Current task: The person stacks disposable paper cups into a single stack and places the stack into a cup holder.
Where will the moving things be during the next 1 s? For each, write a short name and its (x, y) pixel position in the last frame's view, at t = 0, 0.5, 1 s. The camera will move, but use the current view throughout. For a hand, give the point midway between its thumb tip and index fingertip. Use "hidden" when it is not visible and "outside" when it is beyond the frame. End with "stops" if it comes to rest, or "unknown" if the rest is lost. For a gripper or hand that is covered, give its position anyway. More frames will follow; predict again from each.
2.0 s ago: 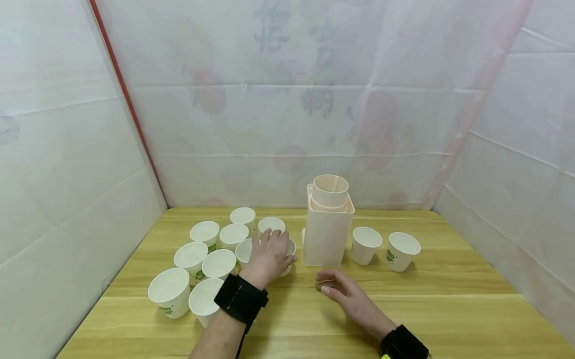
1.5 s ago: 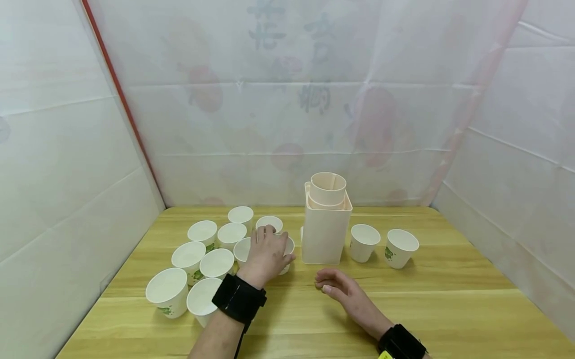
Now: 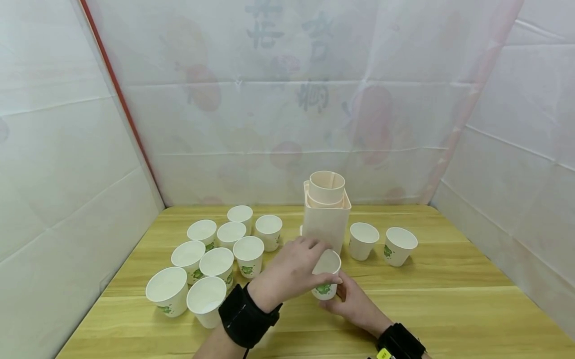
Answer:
white paper cup with green logo: (325, 275) (332, 285) (331, 288)
left hand: (340, 268) (345, 282) (343, 285)

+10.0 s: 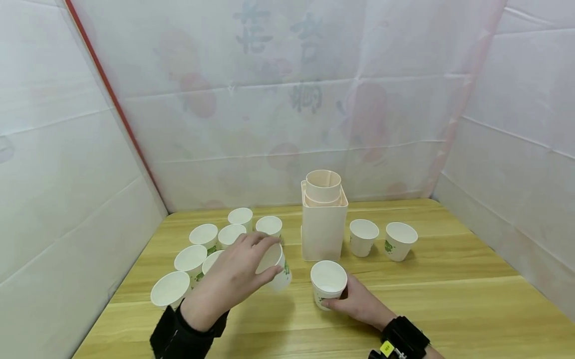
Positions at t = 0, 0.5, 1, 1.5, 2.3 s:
white paper cup with green logo: (274, 267) (307, 252) (327, 260) (333, 271) (339, 280)
left hand: (282, 257) (314, 241) (338, 249) (347, 267) (347, 286)

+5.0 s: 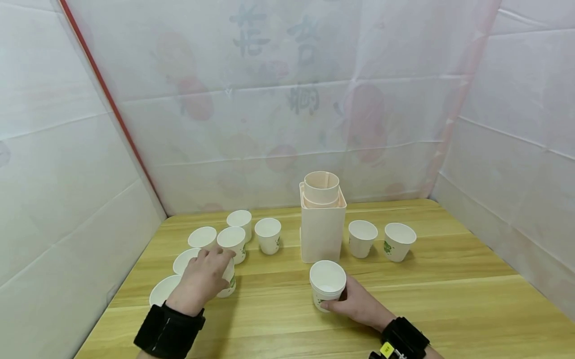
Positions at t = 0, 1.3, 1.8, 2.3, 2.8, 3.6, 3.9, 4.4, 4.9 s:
white paper cup with green logo: (226, 277) (257, 267) (287, 255) (317, 254) (329, 266) (335, 277) (335, 277) (333, 278) (328, 277)
left hand: (233, 274) (263, 263) (292, 247) (322, 250) (340, 264) (343, 278) (342, 280) (337, 281) (302, 268)

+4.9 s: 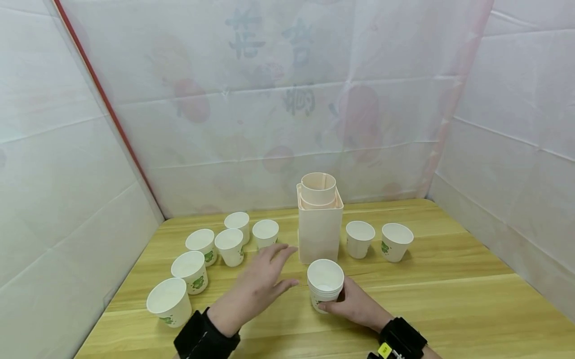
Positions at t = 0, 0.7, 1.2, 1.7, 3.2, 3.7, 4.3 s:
white paper cup with green logo: (170, 302) (170, 302) (180, 305) (182, 306) (259, 266) (293, 253) (326, 255)
left hand: (300, 268) (209, 267) (185, 304) (184, 302) (255, 255) (288, 245) (325, 248)

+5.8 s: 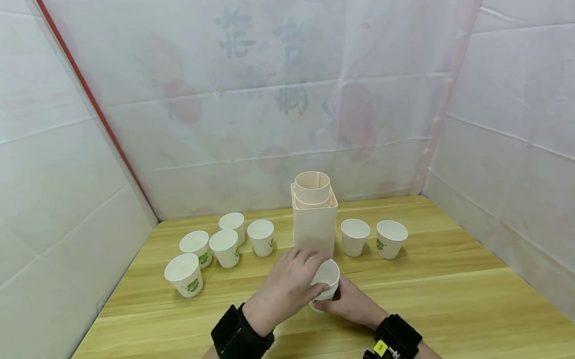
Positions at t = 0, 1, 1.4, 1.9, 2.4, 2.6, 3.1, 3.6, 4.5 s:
white paper cup with green logo: (184, 275) (184, 275) (184, 275) (184, 275) (184, 275) (184, 275) (187, 278) (189, 277) (241, 263)
left hand: (333, 276) (314, 267) (278, 253) (230, 246) (199, 258) (194, 261) (191, 267) (193, 267) (244, 249)

